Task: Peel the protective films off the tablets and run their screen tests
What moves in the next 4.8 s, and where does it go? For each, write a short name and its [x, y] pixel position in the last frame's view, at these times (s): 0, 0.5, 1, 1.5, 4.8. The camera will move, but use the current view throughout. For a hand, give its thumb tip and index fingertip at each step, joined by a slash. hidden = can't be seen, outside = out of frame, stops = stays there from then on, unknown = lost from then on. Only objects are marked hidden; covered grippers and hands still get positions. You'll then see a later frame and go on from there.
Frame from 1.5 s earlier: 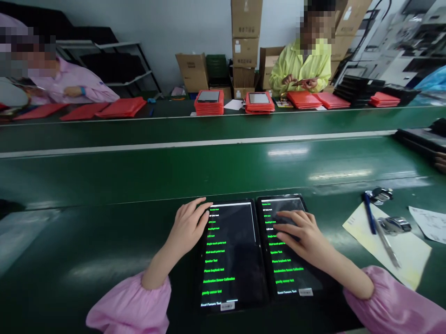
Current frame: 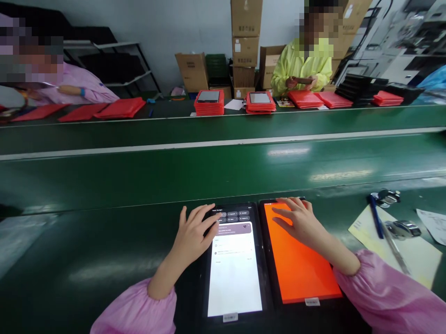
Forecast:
left hand: [214, 223]/[221, 216] [214, 223]/[221, 216] [215, 223]/[222, 216] [246, 234]/[251, 228] [213, 210]/[214, 203]
right hand: [277, 216]/[273, 214] [277, 217]/[276, 214] [274, 213]/[272, 211] [277, 213]/[273, 210] [304, 193]/[286, 201]

